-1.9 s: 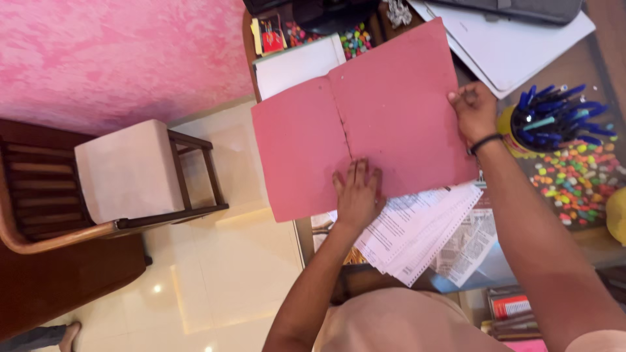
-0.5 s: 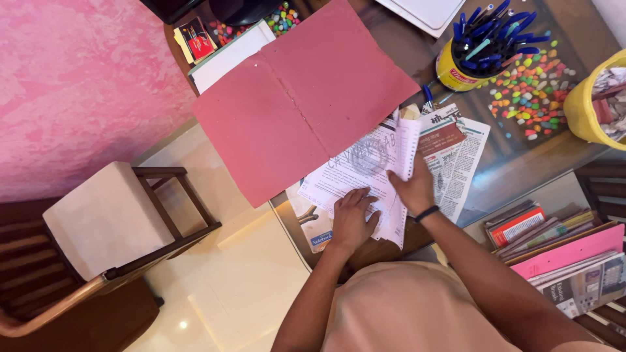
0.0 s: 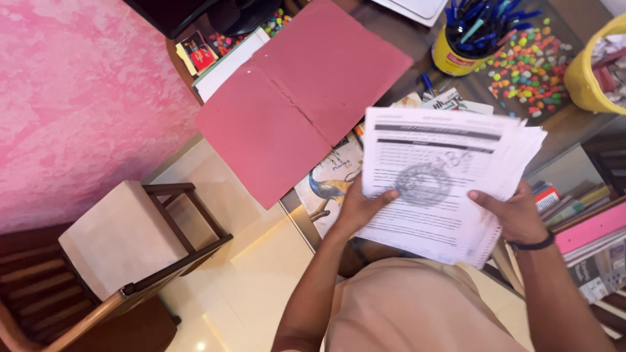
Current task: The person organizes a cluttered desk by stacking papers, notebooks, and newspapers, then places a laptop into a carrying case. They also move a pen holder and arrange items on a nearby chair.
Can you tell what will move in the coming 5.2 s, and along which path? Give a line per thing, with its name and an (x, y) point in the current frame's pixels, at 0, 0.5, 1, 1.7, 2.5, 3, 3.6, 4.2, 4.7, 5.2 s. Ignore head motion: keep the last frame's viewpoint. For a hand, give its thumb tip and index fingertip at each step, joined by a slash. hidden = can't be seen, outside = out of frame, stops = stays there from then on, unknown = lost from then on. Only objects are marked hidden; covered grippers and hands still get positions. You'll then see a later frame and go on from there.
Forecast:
pink file folder: (301, 98) (301, 98) (301, 98) (269, 112) (323, 70) (357, 76) (359, 95) (375, 70) (260, 114) (262, 106)
stack of printed sheets: (440, 184) (410, 198) (383, 120) (323, 67) (352, 29) hidden hidden hidden hidden hidden
left hand: (397, 193)/(384, 168) (366, 202)/(358, 189) (350, 155)/(334, 144) (305, 86)/(289, 68) (391, 112)/(372, 75) (342, 142)/(321, 137) (348, 131)/(334, 121) (339, 117)/(304, 103) (246, 143)/(223, 145) (253, 144)/(229, 141)
right hand: (469, 195)/(474, 168) (423, 191)/(441, 172) (407, 139)/(423, 121) (352, 64)/(358, 39) (360, 40)/(363, 17) (317, 114)/(318, 101) (395, 102)/(407, 85) (410, 96)/(417, 67) (300, 98)/(297, 76) (316, 112)/(315, 86)

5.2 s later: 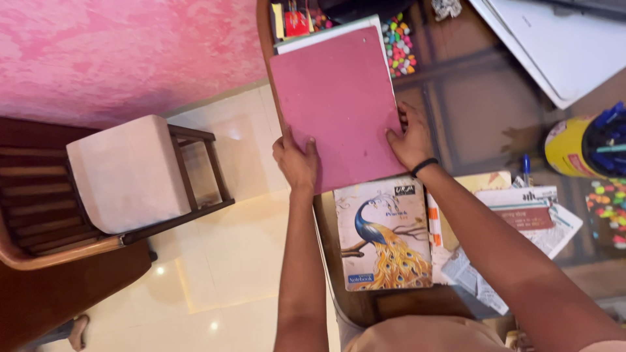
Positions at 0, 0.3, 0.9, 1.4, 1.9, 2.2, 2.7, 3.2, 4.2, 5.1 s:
peacock cover notebook: (383, 235) (382, 235) (393, 251) (464, 211) (463, 212) (463, 226) (422, 269) (379, 266) hidden hidden
yellow and orange maths book: (460, 220) (460, 220) (460, 220) (467, 190) (472, 171) (465, 186) (425, 272) (382, 229) (360, 256) (337, 238)
folded Hindi newspaper: (518, 230) (518, 230) (518, 230) (518, 230) (518, 230) (518, 230) (518, 230) (518, 230) (502, 250) (488, 287)
left hand: (311, 144)/(288, 131) (356, 237)/(334, 216) (375, 272)/(370, 253) (447, 219)/(422, 200) (443, 200)/(430, 195) (454, 223)/(436, 214) (374, 300)/(369, 267) (350, 270)/(339, 244) (389, 295)/(402, 285) (439, 255)/(425, 241)
right hand: (389, 133)/(399, 105) (399, 232)/(405, 211) (413, 264)/(436, 242) (495, 224)/(514, 209) (492, 222)/(511, 206) (482, 234)/(508, 209) (457, 278)/(472, 246) (404, 266)/(412, 244) (454, 285)/(454, 272) (496, 275)/(501, 264)

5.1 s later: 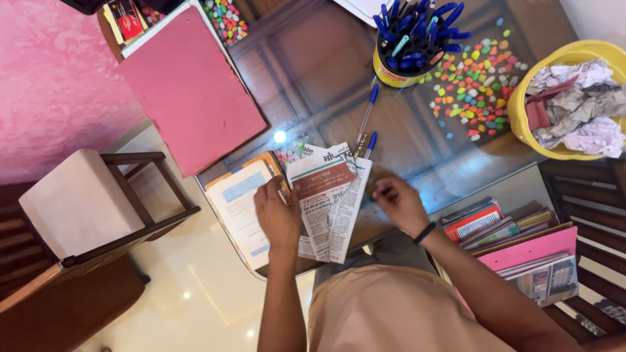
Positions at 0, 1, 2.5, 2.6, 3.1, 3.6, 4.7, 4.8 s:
folded Hindi newspaper: (328, 200) (306, 170) stops
blue ballpoint pen: (368, 112) (369, 27) outside outside (411, 49) hidden hidden hidden
blue ballpoint pen: (370, 147) (468, 14) hidden hidden hidden hidden hidden hidden
yellow pen holder with pens: (409, 49) (409, 49) (409, 49) (411, 37) (396, 82) (396, 74) outside outside
left hand: (300, 189)/(285, 180) (374, 27)/(364, 1) (375, 5)/outside outside (423, 54)/(427, 32) (415, 82)/(415, 57) (473, 51)/(457, 11) (465, 118)/(461, 109)
right hand: (376, 195)/(379, 185) (467, 52)/(483, 40) outside outside (420, 101)/(426, 85) (418, 105)/(427, 84) (531, 84)/(559, 65) (527, 160)/(537, 151)

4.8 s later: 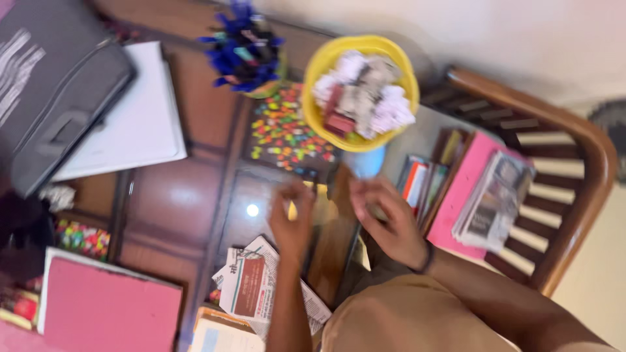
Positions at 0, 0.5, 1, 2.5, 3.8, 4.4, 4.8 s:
folded Hindi newspaper: (259, 286) (259, 286) (259, 286) (259, 286) (337, 199) (283, 184) (283, 184)
newspaper stack with building advert: (494, 200) (509, 181) (503, 177) (286, 288) (300, 165) (313, 157) (313, 157)
yellow waste bin: (361, 93) (361, 93) (361, 93) (361, 93) (361, 93) (388, 74) (376, 64)
left hand: (308, 194)/(300, 189) (460, 224)/(458, 209) (484, 207)/(471, 195) (284, 308)/(246, 309) (304, 179)/(286, 177) (355, 100)/(333, 92) (323, 92)/(300, 92)
right hand: (361, 212)/(360, 202) (495, 217)/(502, 209) (483, 220)/(489, 213) (306, 279)/(302, 267) (304, 156)/(289, 116) (437, 61)/(440, 44) (420, 5)/outside

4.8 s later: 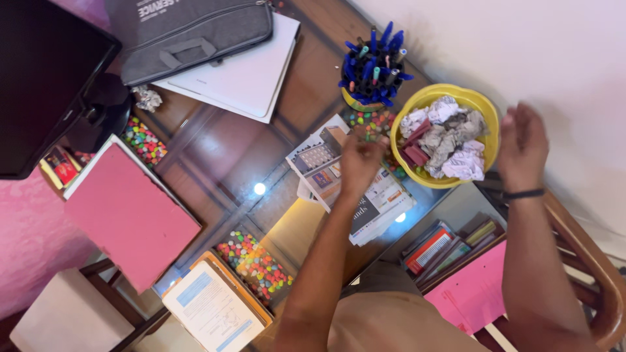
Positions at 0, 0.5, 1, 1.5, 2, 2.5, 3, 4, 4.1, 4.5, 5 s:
grey laptop carrying case: (191, 34) (191, 34) (191, 34) (196, 39) (156, 141) (216, 230) (222, 236) stops
crumpled paper ball: (147, 98) (147, 98) (147, 98) (147, 98) (147, 98) (147, 98) (147, 98) (351, 199) (389, 174) (402, 148) (343, 219)
left hand: (385, 143)/(365, 130) (362, 113)/(348, 83) (237, 119)/(214, 107) (203, 98)/(180, 73) (138, 176)/(125, 166) (195, 293)/(194, 286) (165, 169)/(146, 159) (341, 221)/(342, 208) (376, 192)/(380, 176) (387, 166)/(389, 156) (339, 226)/(336, 214)
right hand: (509, 119)/(518, 107) (412, 46)/(416, 46) (241, 100)/(231, 74) (224, 63)/(222, 58) (180, 180)/(165, 173) (230, 307)/(227, 299) (175, 163)/(160, 148) (355, 230)/(356, 214) (392, 194)/(395, 179) (398, 172)/(398, 156) (348, 228)/(344, 216)

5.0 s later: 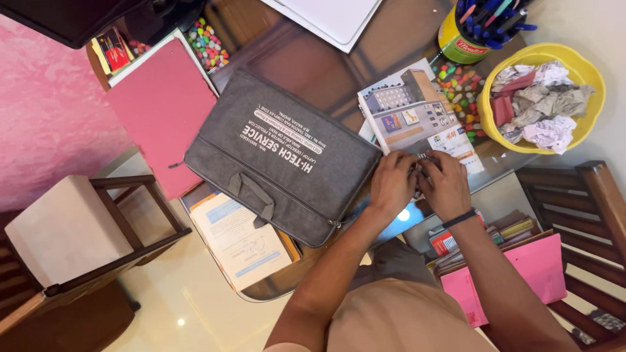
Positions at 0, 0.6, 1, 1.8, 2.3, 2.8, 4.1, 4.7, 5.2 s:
grey laptop carrying case: (282, 156) (282, 156) (282, 156) (282, 156) (282, 156) (282, 156) (282, 156) (267, 151) (271, 151)
crumpled paper ball: (419, 168) (445, 186) (484, 200) hidden hidden hidden hidden hidden hidden
white VAIO laptop: (328, 18) (328, 18) (328, 18) (328, 18) (328, 18) outside (257, 168) (210, 271) (223, 255)
left hand: (414, 173)/(415, 159) (437, 198)/(438, 174) (466, 202)/(477, 185) (367, 183)/(368, 176) (267, 185)/(265, 178) (302, 27)/(293, 18) (250, 213)/(231, 196) (214, 305)/(204, 290) (222, 285)/(213, 270)
right hand: (422, 179)/(423, 163) (451, 193)/(460, 182) (477, 206)/(488, 192) (382, 190)/(384, 182) (286, 177)/(285, 170) outside (300, 165)/(313, 149) (247, 208)/(257, 191) (255, 179)/(262, 174)

